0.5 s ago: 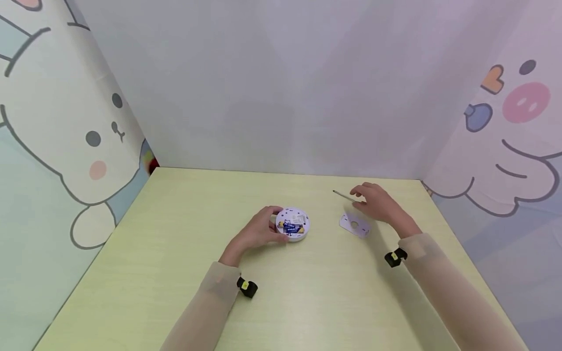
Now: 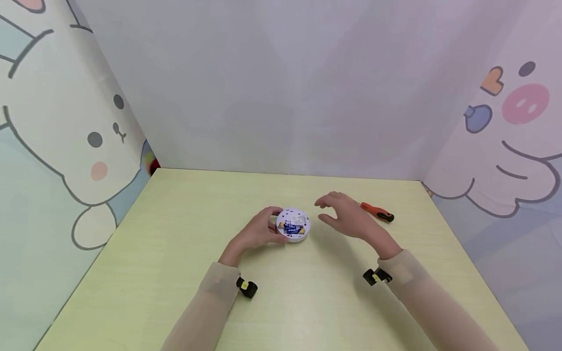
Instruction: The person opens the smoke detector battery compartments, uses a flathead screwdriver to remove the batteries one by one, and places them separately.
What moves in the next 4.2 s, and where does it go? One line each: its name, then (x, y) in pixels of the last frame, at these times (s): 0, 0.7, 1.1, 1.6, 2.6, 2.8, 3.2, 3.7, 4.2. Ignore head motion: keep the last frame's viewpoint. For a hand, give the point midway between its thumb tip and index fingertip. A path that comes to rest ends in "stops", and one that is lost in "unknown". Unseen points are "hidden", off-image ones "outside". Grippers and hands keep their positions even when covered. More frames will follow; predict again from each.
blue and gold battery: (294, 231) (294, 231) (294, 232) (293, 232) (293, 231) (295, 231) (301, 229) (330, 215) (342, 205)
right hand: (319, 214) (302, 231) (299, 236) (297, 236) (298, 234) (300, 233) (307, 230) (334, 220) (347, 209)

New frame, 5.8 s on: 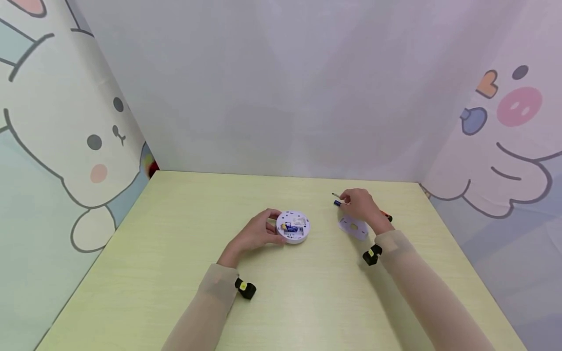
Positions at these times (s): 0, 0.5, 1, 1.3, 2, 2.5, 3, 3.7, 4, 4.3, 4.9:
blue and gold battery: (291, 229) (291, 229) (291, 229) (291, 229) (289, 228) (291, 227) (291, 226) (310, 210) (322, 204) (333, 201) (339, 201)
right hand: (344, 204) (324, 204) (301, 219) (294, 225) (290, 229) (287, 231) (289, 230) (308, 216) (322, 207) (333, 204) (340, 203)

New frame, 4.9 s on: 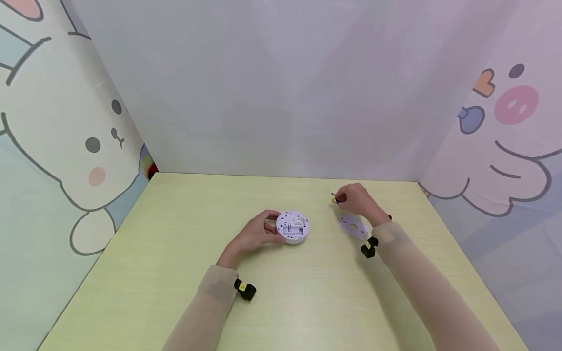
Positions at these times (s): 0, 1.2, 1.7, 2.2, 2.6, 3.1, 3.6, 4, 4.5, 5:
right hand: (340, 203) (343, 201) (350, 209) (350, 217) (350, 220) (352, 223) (353, 227) (354, 228) (353, 230) (349, 226)

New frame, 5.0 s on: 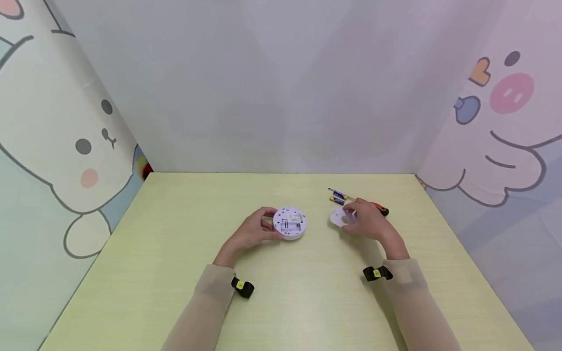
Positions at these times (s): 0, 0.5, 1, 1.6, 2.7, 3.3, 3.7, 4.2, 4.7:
white cover plate: (343, 217) (342, 216) (341, 216) (341, 216) (338, 216) (321, 215) (304, 216) (296, 219) (293, 219)
right hand: (346, 221) (343, 219) (343, 219) (343, 219) (338, 219) (320, 219) (305, 219) (295, 222) (292, 223)

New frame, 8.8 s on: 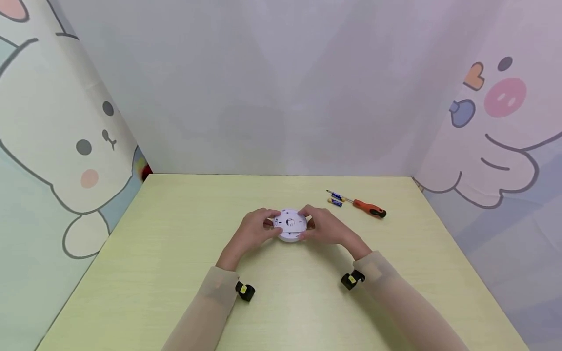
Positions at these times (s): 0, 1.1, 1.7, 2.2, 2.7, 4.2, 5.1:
left hand: (281, 225) (279, 224) (275, 218) (272, 225) (270, 232) (278, 232) (277, 229)
right hand: (299, 228) (297, 227) (307, 220) (309, 223) (305, 228) (301, 233) (301, 226)

